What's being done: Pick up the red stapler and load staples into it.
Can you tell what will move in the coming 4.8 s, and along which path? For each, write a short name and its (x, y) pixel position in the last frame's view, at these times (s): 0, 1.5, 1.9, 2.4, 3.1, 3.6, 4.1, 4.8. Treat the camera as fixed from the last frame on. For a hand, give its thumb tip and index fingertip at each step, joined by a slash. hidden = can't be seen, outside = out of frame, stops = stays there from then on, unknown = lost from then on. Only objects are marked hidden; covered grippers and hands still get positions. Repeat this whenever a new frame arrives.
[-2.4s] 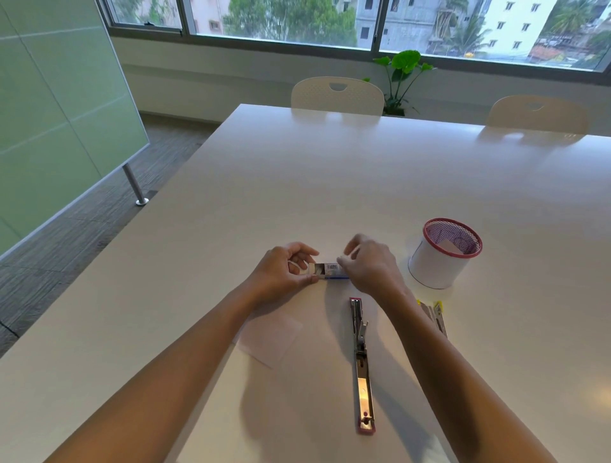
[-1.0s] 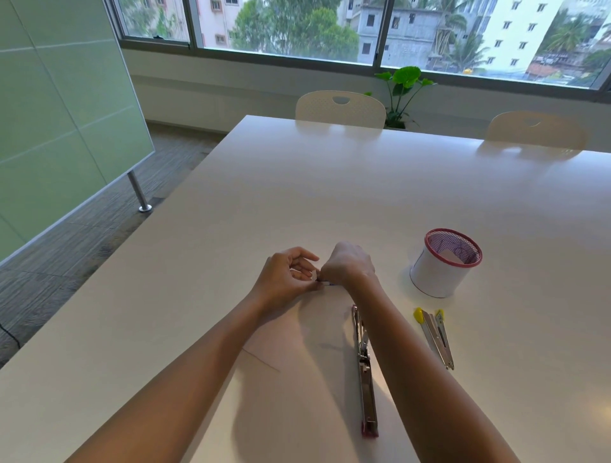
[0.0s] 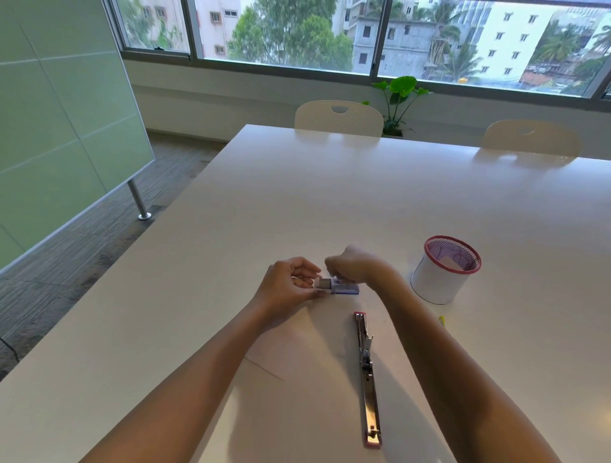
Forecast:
red stapler: (368, 378) (368, 378) (368, 378) (368, 380) (353, 350) (349, 345) (347, 354) (350, 348)
strip of staples: hidden hidden hidden hidden hidden (368, 289) (353, 290) (374, 295)
left hand: (329, 294)/(321, 274) (325, 281)/(322, 276) (319, 273)/(316, 276) (330, 265)/(329, 271) (369, 296)/(383, 325) (361, 307)/(375, 326) (359, 311)/(364, 330) (359, 307)/(368, 329)
right hand: (332, 268)/(336, 275) (353, 277)/(349, 277) (375, 299)/(375, 305) (352, 319)/(372, 330) (366, 288)/(369, 305) (378, 282)/(370, 276) (357, 285)/(348, 281) (383, 294)/(374, 289)

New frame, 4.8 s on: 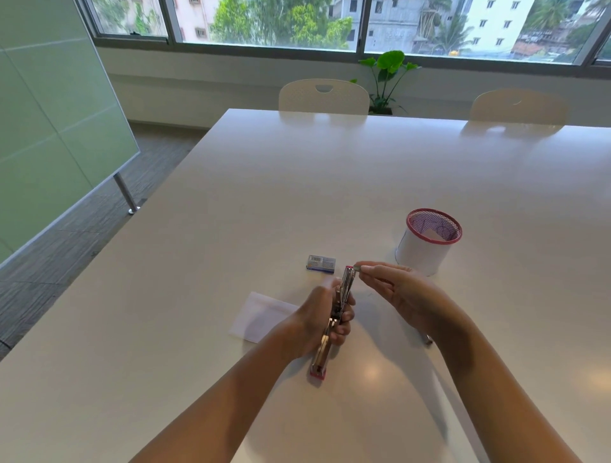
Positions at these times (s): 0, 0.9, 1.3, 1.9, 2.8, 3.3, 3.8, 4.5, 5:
strip of staples: (356, 269) (352, 276) (347, 285) hidden hidden hidden hidden hidden hidden
right hand: (365, 268)/(356, 264) (352, 270)/(353, 275) (343, 276)/(343, 277) (345, 277)/(344, 280) (345, 283)/(348, 284) (355, 289)/(344, 294) (361, 269)/(348, 284) (368, 264)/(353, 271) (372, 259)/(357, 266)

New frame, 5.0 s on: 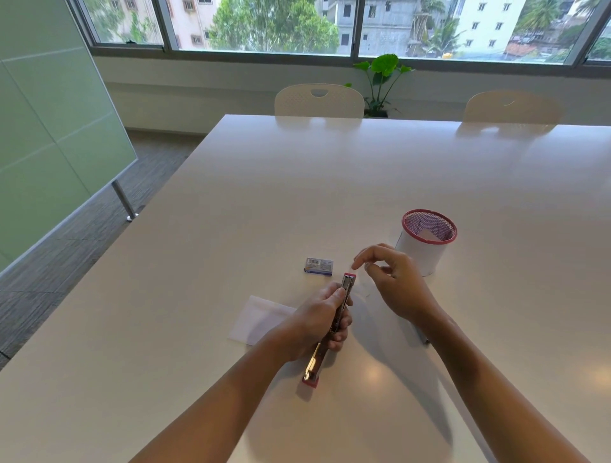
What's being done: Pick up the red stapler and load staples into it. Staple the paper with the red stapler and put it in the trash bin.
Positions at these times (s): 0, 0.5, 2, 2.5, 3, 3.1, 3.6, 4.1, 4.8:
red stapler: (330, 329) (327, 329) (342, 277) (359, 286) (366, 283) (365, 279) (363, 279) (355, 276) (374, 293)
left hand: (343, 290)/(351, 303) (341, 288)/(350, 305) (335, 268)/(358, 271) (372, 270)/(379, 275) (373, 271)/(382, 273) (372, 273)/(380, 273) (368, 274)/(374, 269) (370, 275)/(365, 275) (308, 313)/(300, 282)
right hand: (368, 261)/(354, 268) (364, 265)/(352, 272) (344, 292)/(346, 277) (362, 245)/(359, 249) (369, 247)/(346, 264) (369, 248)/(346, 266) (366, 248)/(341, 265) (360, 250)/(355, 264) (359, 257)/(350, 279)

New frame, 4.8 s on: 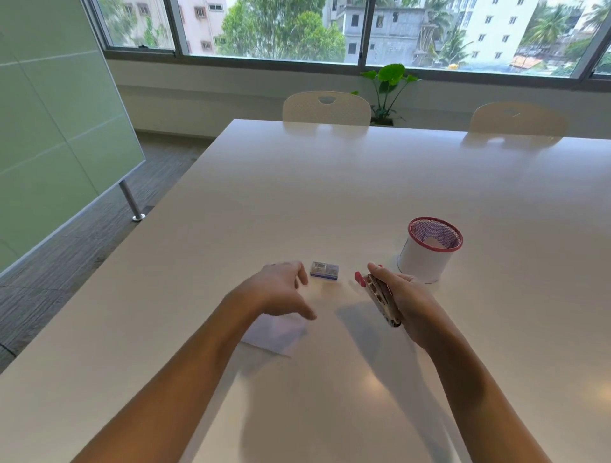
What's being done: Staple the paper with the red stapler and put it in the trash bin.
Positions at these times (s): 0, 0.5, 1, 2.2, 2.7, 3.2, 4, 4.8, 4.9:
red stapler: (380, 298) (375, 297) (384, 301) (388, 299) (376, 295) (386, 281) (406, 285) (381, 275) (382, 273)
small white paper: (275, 333) (271, 331) (272, 332) (294, 331) (331, 292) (335, 290) (338, 283) (350, 286) (351, 287)
left hand: (314, 316)/(306, 285) (289, 336)/(286, 299) (293, 337)/(291, 309) (313, 323)/(299, 319) (338, 268)/(339, 270) (321, 269)/(339, 281) (335, 275)/(342, 268) (349, 273)/(358, 266) (356, 273)/(360, 272)
right hand: (365, 262)/(356, 284) (363, 261)/(358, 281) (365, 272)/(361, 288) (375, 265)/(363, 281) (338, 286)/(345, 269) (350, 282)/(357, 275) (376, 284)/(369, 270) (349, 272)/(358, 283) (350, 272)/(357, 284)

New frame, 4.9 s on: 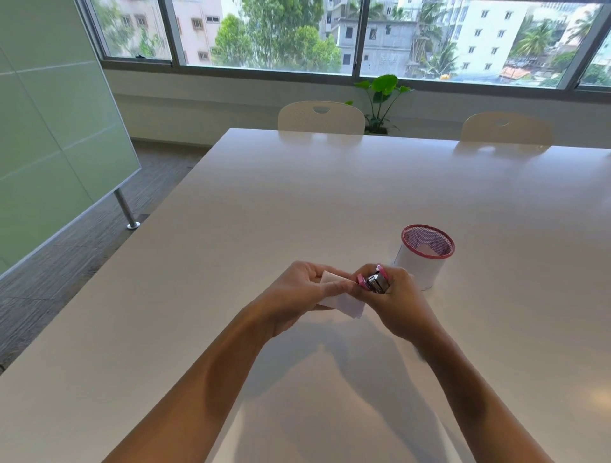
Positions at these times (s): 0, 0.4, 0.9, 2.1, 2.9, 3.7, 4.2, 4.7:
red stapler: (375, 281) (383, 283) (400, 293) (359, 302) (351, 293) (351, 299) (349, 302) (348, 305)
small white paper: (342, 295) (340, 297) (340, 293) (341, 265) stops
left hand: (349, 280)/(354, 279) (335, 272)/(350, 285) (328, 283)/(335, 284) (337, 269)/(327, 270) (341, 273)/(332, 276) (360, 267)/(348, 277) (366, 271)/(359, 284) (358, 270)/(356, 283)
right hand: (343, 279)/(351, 291) (353, 283)/(349, 289) (365, 285)/(363, 283) (362, 265)/(333, 288) (353, 264)/(335, 278) (354, 270)/(330, 276) (351, 276)/(328, 275) (350, 280)/(330, 282)

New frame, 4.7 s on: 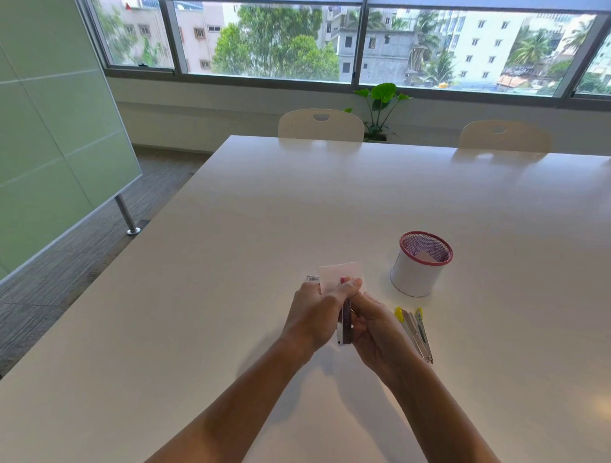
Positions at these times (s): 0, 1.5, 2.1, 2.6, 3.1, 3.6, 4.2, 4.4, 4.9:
red stapler: (345, 312) (451, 325) (455, 330) stops
small white paper: (339, 275) (351, 287) stops
left hand: (356, 277)/(354, 289) (340, 274)/(349, 274) (342, 282)/(348, 281) (338, 283)/(342, 280) (333, 271)/(342, 282) (344, 273)/(348, 279) (353, 281)/(355, 282) (352, 282)/(355, 284) (349, 280)/(351, 281)
right hand: (349, 286)/(329, 288) (429, 299)/(451, 310) (427, 288)/(445, 287) (351, 306)/(353, 280) (357, 283)/(354, 278) (361, 281)/(355, 272) (365, 279)/(365, 271) (362, 281)/(363, 272) (360, 281)/(364, 268)

